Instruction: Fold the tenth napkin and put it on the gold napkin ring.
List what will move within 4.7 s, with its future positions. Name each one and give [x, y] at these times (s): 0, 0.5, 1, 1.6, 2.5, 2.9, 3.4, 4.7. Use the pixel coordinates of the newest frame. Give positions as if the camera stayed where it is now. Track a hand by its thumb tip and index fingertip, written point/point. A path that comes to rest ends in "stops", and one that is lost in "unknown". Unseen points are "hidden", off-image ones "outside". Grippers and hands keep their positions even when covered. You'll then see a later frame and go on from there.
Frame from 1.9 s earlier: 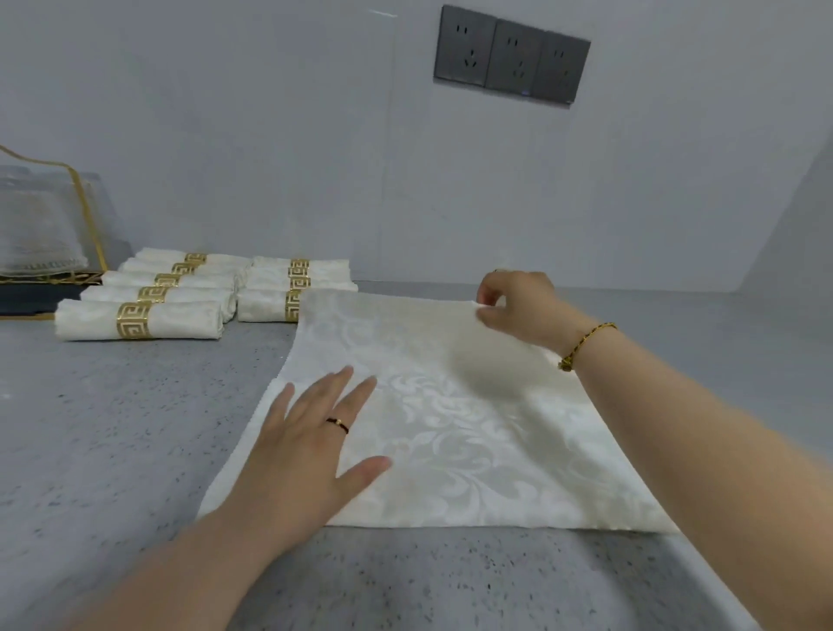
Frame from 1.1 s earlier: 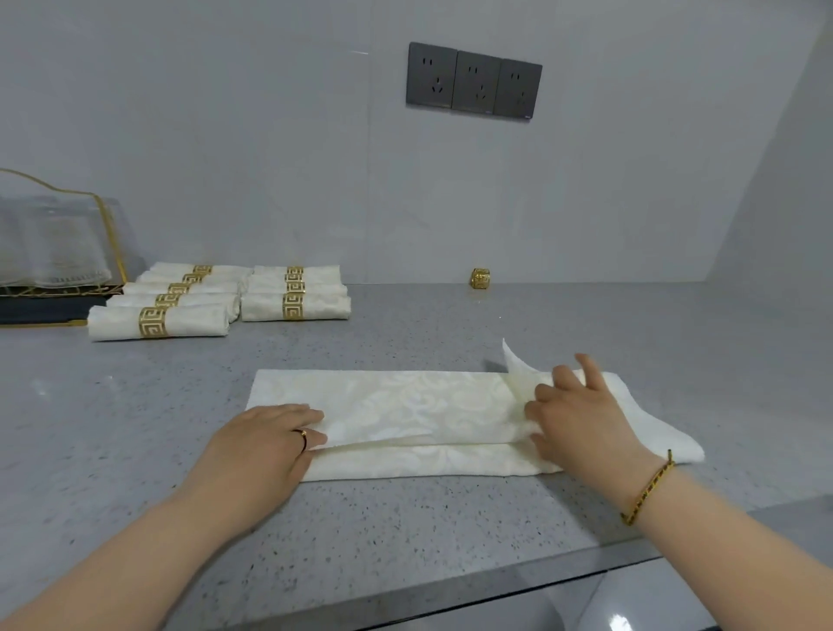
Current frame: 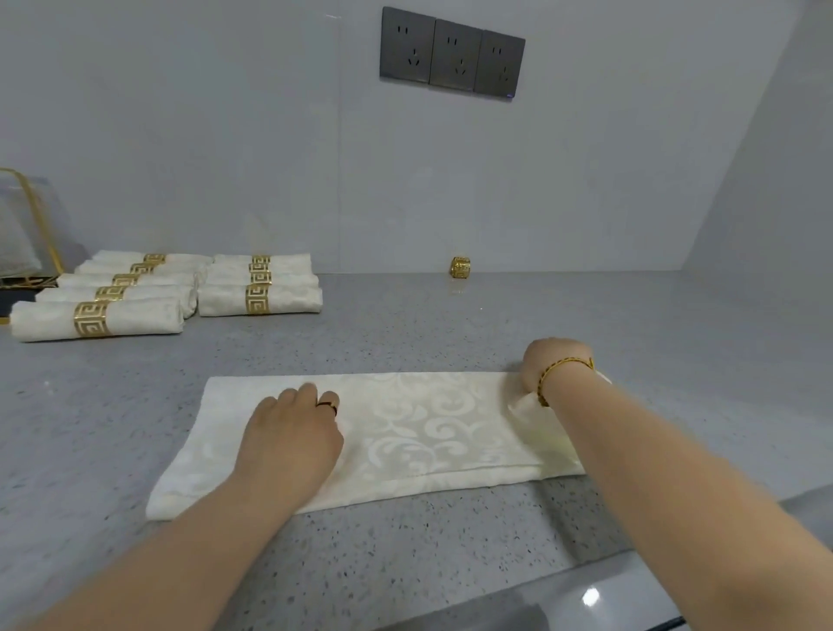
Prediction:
cream patterned cloth napkin: [404, 432] [429, 431] [423, 435] [422, 437] [416, 437] [431, 427] [429, 431] [411, 439]
left hand: [308, 453]/[306, 447] [333, 406]/[336, 365] [332, 407]/[334, 365] [333, 406]/[338, 366] [334, 411]/[332, 371] [368, 460]/[350, 405] [308, 534]/[342, 424] [186, 436]/[188, 434]
right hand: [540, 384]/[541, 386] [633, 383]/[638, 391] [560, 374]/[557, 378] [626, 361]/[617, 370] [540, 362]/[555, 331] [354, 484]/[346, 451] [367, 505]/[363, 512] [336, 455]/[330, 408]

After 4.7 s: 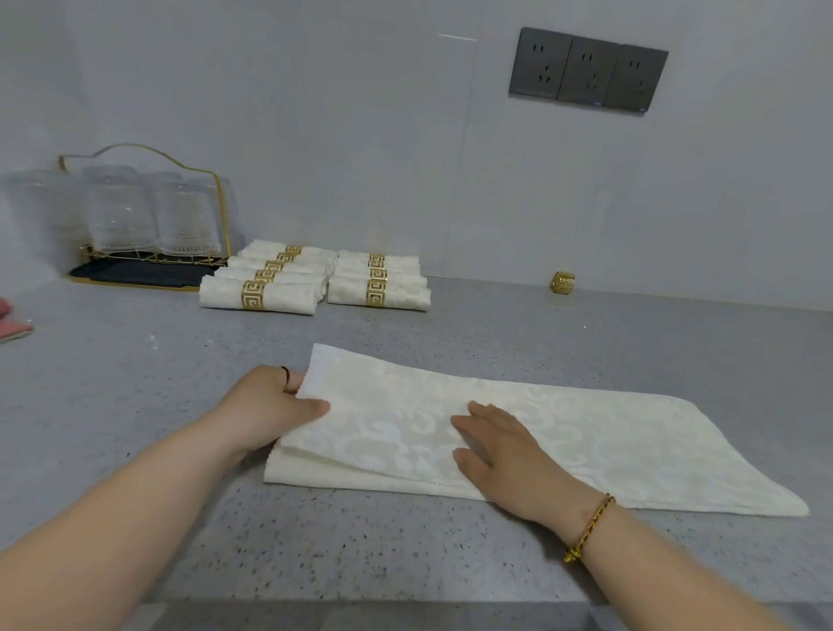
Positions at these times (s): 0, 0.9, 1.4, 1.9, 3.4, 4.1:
cream patterned cloth napkin: [521, 440] [489, 419] [544, 422] [567, 426] [534, 430] [518, 427]
left hand: [333, 400]/[335, 398] [479, 300]/[518, 338] [518, 510]/[518, 409] [559, 480]/[552, 453] [522, 491]/[522, 406] [447, 456]/[444, 459]
right hand: [450, 440]/[444, 398] [504, 332]/[502, 344] [584, 388]/[601, 404] [621, 390]/[621, 397] [621, 469]/[625, 439] [556, 415]/[550, 415]

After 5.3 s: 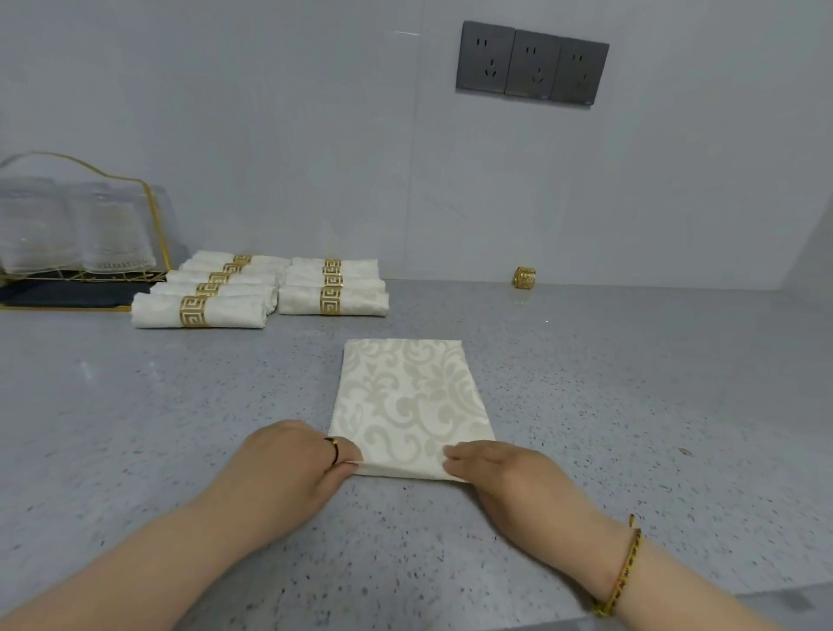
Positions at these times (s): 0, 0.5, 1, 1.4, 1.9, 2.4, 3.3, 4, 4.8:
cream patterned cloth napkin: [409, 407] [407, 397] [408, 398] [408, 401] [410, 389] [405, 386] [408, 404] [405, 398] [402, 415]
left hand: [350, 465]/[334, 501] [364, 407]/[364, 410] [372, 411]/[360, 397] [348, 446]/[374, 449] [346, 406]/[356, 408] [352, 386]/[334, 364] [349, 392]/[355, 380] [359, 415]/[364, 376] [377, 429]/[392, 385]
right hand: [467, 512]/[438, 498] [477, 420]/[461, 414] [470, 424]/[474, 418] [473, 440]/[469, 455] [480, 414]/[467, 421] [467, 390]/[476, 376] [471, 392]/[465, 388] [464, 410]/[455, 390] [448, 414]/[443, 405]

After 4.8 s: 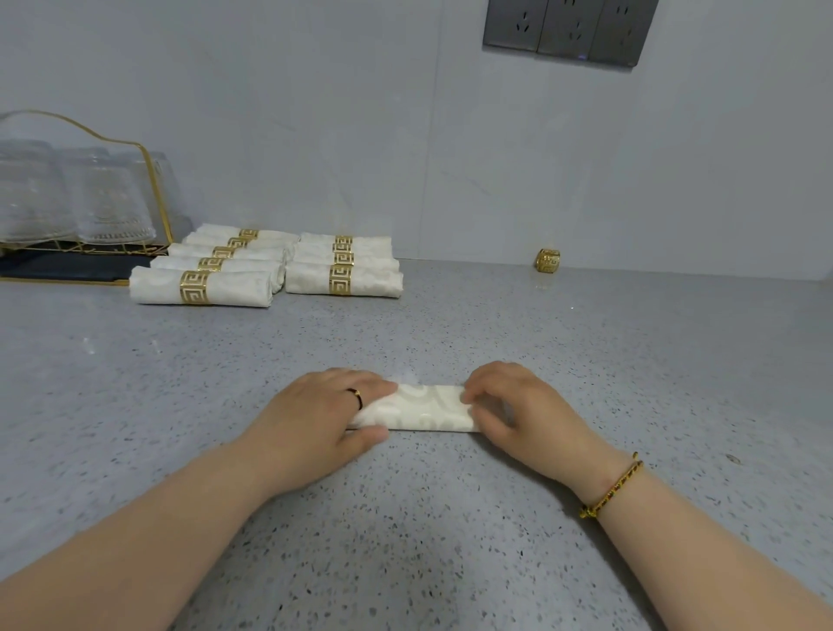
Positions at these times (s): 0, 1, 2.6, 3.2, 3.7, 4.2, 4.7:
cream patterned cloth napkin: [416, 407] [436, 399] [385, 342] [381, 338] [378, 334] [378, 355] [348, 390]
gold Greek-key napkin ring: [547, 260] [547, 260] [547, 260] [544, 260] [542, 265] [489, 348] [477, 364]
left hand: [389, 425]/[406, 373] [449, 390]/[466, 352] [446, 323]/[437, 317] unknown
right hand: [468, 408]/[461, 397] [469, 405]/[471, 389] [543, 314]/[546, 299] [546, 260]/[571, 249] [535, 262]/[533, 261] [491, 351]/[477, 340] [464, 367]/[477, 327]

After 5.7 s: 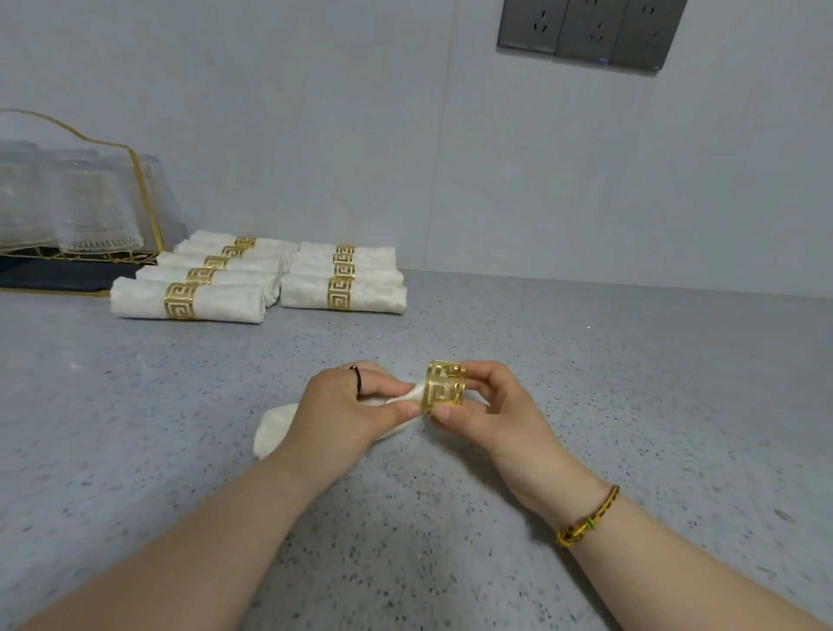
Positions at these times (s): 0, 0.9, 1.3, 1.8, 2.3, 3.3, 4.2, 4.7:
cream patterned cloth napkin: [354, 416] [357, 424] [357, 426] [399, 405] [411, 422] [410, 420] [339, 356] [330, 313]
gold Greek-key napkin ring: [444, 388] [425, 412] [427, 416] [383, 410] [390, 426] [418, 424] [343, 354] [333, 311]
left hand: [422, 402]/[424, 390] [455, 437]/[442, 372] [455, 435]/[440, 376] [407, 435]/[403, 384] [393, 471]/[395, 360] [381, 455]/[393, 367] [244, 349]/[235, 322] [289, 320]/[273, 280]
right hand: [426, 410]/[441, 369] [449, 384]/[453, 395] [438, 406]/[440, 421] [488, 390]/[493, 402] [497, 417]/[526, 432] [405, 437]/[406, 382] [337, 369]/[349, 330] [332, 321]/[339, 285]

